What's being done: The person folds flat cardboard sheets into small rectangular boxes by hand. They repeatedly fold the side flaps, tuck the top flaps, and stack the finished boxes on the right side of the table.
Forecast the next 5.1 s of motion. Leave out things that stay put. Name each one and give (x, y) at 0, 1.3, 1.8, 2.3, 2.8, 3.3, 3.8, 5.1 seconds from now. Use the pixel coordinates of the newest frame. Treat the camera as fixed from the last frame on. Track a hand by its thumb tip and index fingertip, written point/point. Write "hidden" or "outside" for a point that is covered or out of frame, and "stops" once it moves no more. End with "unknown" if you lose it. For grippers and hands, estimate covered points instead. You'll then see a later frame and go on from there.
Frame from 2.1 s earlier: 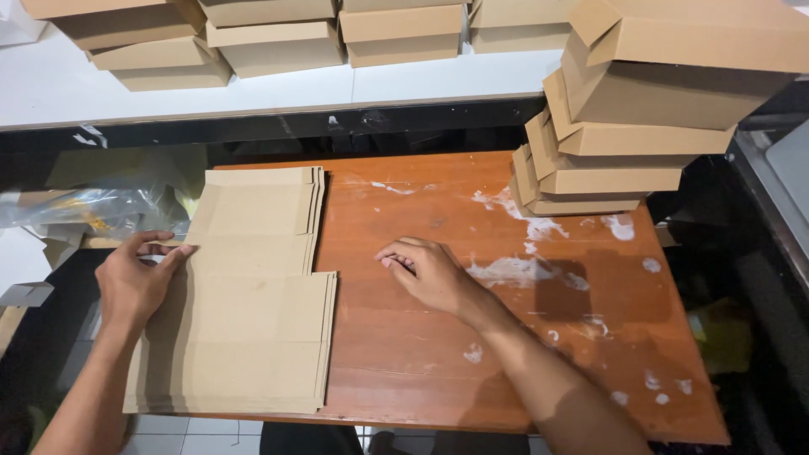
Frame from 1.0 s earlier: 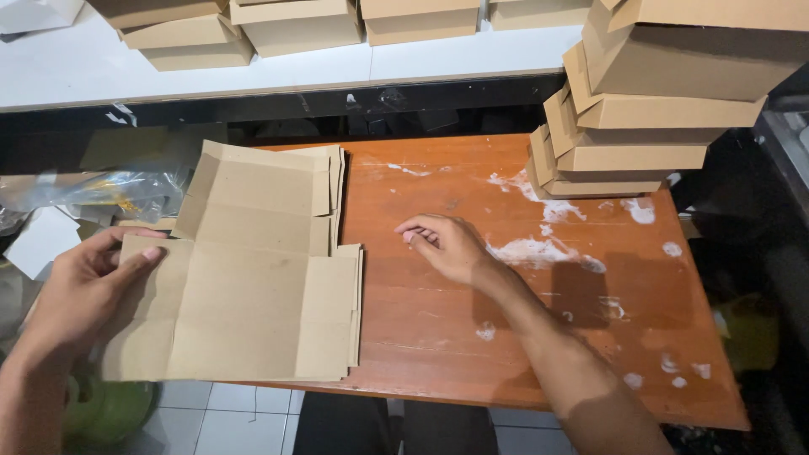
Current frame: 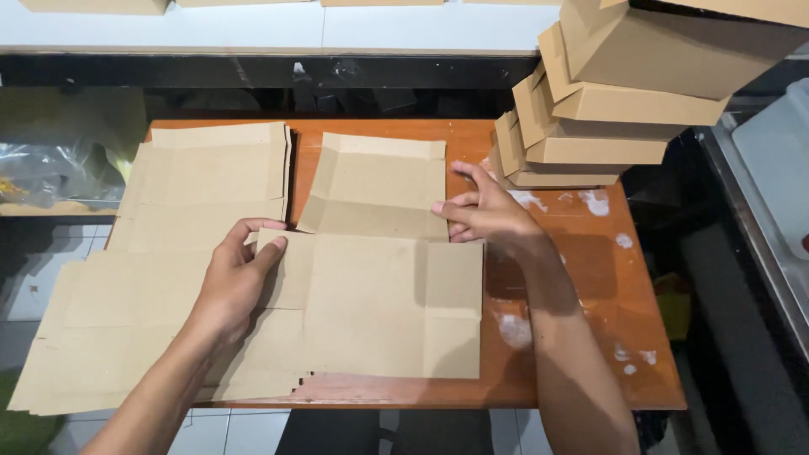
brown cardboard box blank: (374, 263) (383, 253) (382, 246) (391, 211) (391, 207) (366, 209) (370, 218) (378, 243)
left hand: (275, 244)/(277, 229) (322, 404)/(350, 306) (333, 329)/(345, 295) (327, 281)/(332, 249) (334, 273)/(332, 212) (338, 296)/(315, 219) (341, 287)/(335, 229) (352, 256)/(325, 232)
right hand: (439, 210)/(456, 168) (407, 290)/(397, 252) (411, 263)/(395, 253) (476, 233)/(487, 236) (464, 279)/(456, 226) (439, 250)/(451, 165) (427, 239)/(434, 244) (450, 236)/(465, 231)

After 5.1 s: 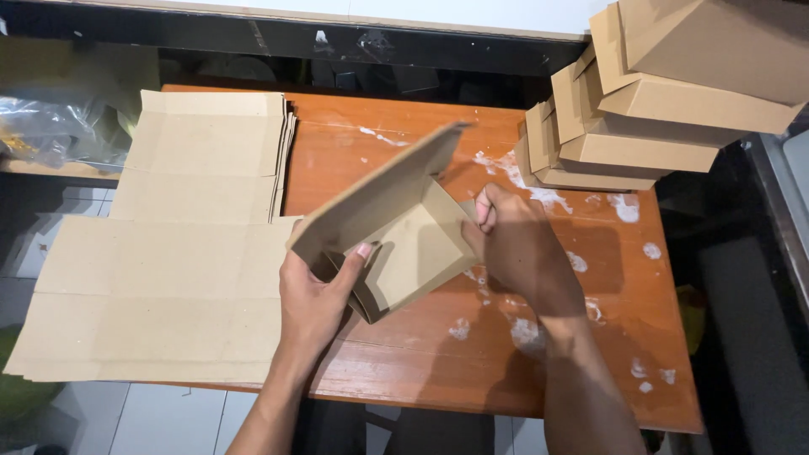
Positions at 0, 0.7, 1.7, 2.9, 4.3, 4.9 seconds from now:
brown cardboard box blank: (392, 234) (401, 232) (390, 230) (377, 216) (380, 213) (392, 216)
left hand: (363, 246)/(337, 218) (357, 253)/(363, 207) (368, 288)/(349, 200) (312, 218)/(316, 190) (305, 208)/(316, 169) (307, 229)/(330, 178)
right hand: (468, 233)/(485, 229) (443, 188)/(461, 184) (459, 196)/(438, 167) (448, 185)/(437, 187) (432, 196)/(438, 187) (457, 182)/(453, 168)

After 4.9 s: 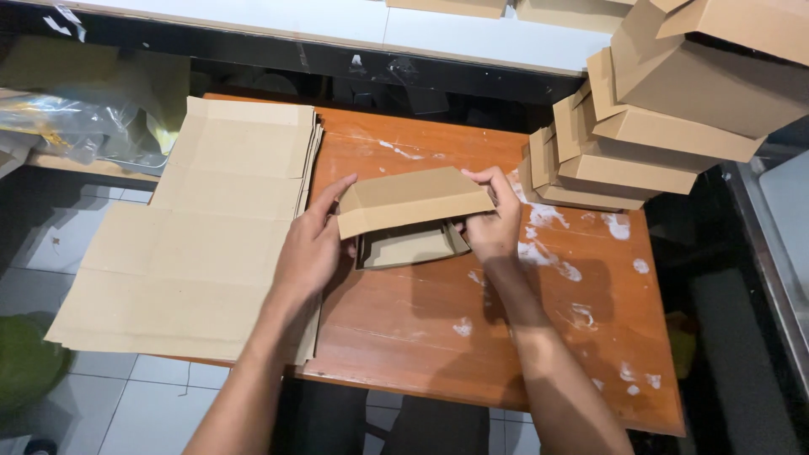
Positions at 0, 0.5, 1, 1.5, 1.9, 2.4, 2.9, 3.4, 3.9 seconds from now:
brown cardboard box blank: (410, 215) (408, 212) (391, 205) (399, 205) (393, 197) (390, 187) stops
left hand: (337, 220)/(359, 178) (350, 269)/(346, 186) (331, 249)/(347, 171) (351, 224)/(341, 172) (354, 233)/(363, 195) (355, 225)/(359, 202) (328, 227)/(361, 193) (357, 224)/(377, 216) (335, 230)/(365, 221)
right hand: (467, 190)/(464, 176) (459, 188)/(461, 177) (482, 210)/(455, 187) (446, 214)/(442, 170) (446, 234)/(444, 186) (451, 219)/(451, 187) (429, 208)/(458, 198) (380, 242)/(418, 186) (407, 235)/(413, 188)

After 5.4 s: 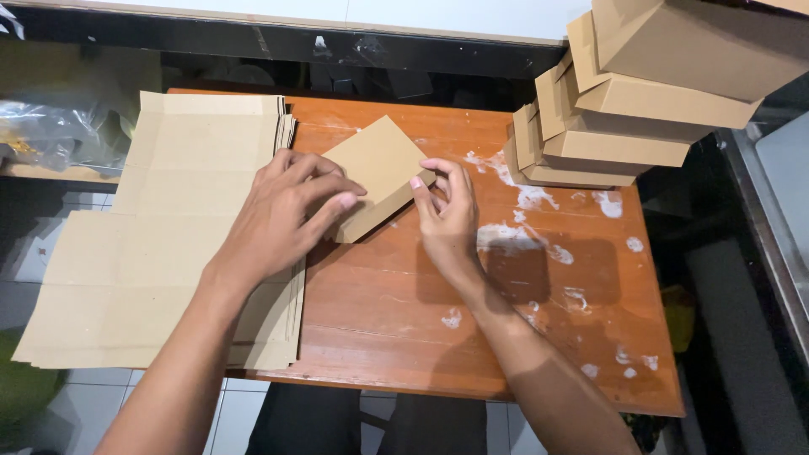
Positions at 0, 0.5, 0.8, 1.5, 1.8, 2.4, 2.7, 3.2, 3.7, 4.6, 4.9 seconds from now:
brown cardboard box blank: (372, 174) (362, 181) (360, 180) (359, 174) (356, 178) (352, 178) (348, 171) (352, 166) (350, 159) outside outside
left hand: (354, 202)/(358, 199) (405, 205)/(415, 152) (399, 212)/(409, 156) (426, 156)/(404, 161) (426, 142)/(415, 149) (426, 132)/(417, 126) (300, 176)/(295, 152) (315, 217)/(314, 159) (313, 198)/(297, 141) unknown
right hand: (418, 182)/(425, 166) (408, 191)/(416, 166) (407, 186)/(421, 163) (403, 189)/(427, 170) (406, 189)/(432, 170) (403, 189)/(429, 184) (402, 190)/(407, 160) (395, 188)/(411, 172) (401, 196)/(404, 145) unknown

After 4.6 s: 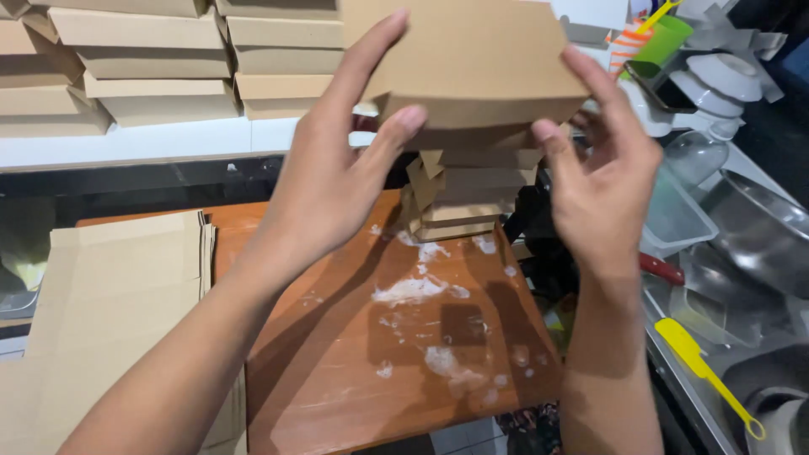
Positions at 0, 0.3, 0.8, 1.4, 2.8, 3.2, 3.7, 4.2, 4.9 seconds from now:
brown cardboard box blank: (468, 70) (521, 48) (519, 61) (513, 65) (497, 97) stops
brown cardboard box blank: hidden hidden hidden hidden (119, 366) (46, 404) outside (287, 350) (310, 331)
left hand: (419, 105)/(400, 16) (484, 53)/outside (475, 59)/(480, 15) (478, 69)/(475, 35) outside outside outside (200, 393)/(182, 359) outside/(210, 454)
right hand: (543, 118)/(570, 54) (581, 75)/(593, 21) (566, 74)/(570, 45) (561, 78)/(571, 44) (396, 374)/(392, 352) (402, 371)/(393, 360) (431, 363)/(427, 362) (439, 358)/(424, 343) (402, 415)/(412, 408)

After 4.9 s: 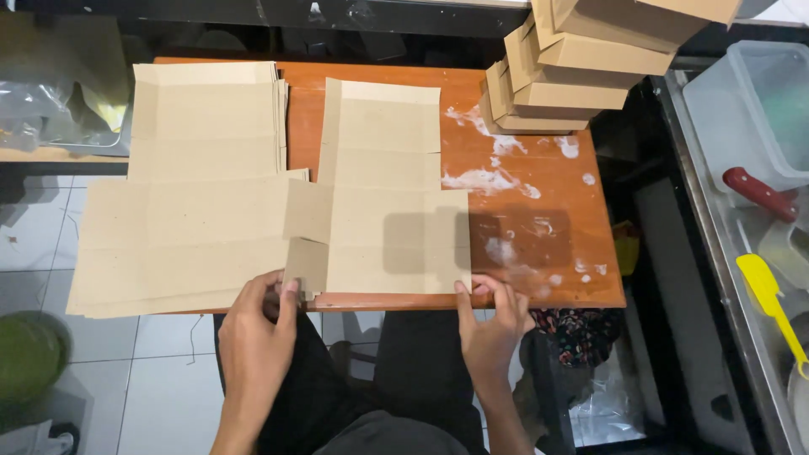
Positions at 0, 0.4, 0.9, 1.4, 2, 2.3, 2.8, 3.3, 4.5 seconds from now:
brown cardboard box blank: (383, 196) (380, 185) (375, 175) (371, 165) (400, 188) (402, 198) (401, 210) (398, 199) (382, 185)
left hand: (290, 286)/(290, 285) (365, 306)/(363, 277) (304, 235)/(301, 201) (322, 218)/(350, 200) (353, 156)/(364, 142) (334, 136)/(330, 130) (351, 117)/(342, 113) (345, 113)/(348, 90) (340, 265)/(351, 224)
right hand: (460, 287)/(471, 283) (390, 304)/(395, 272) (472, 238)/(487, 211) (428, 239)/(413, 222) (459, 165)/(443, 156) (481, 140)/(476, 124) (458, 134)/(455, 119) (449, 126)/(448, 101) (450, 273)/(455, 271)

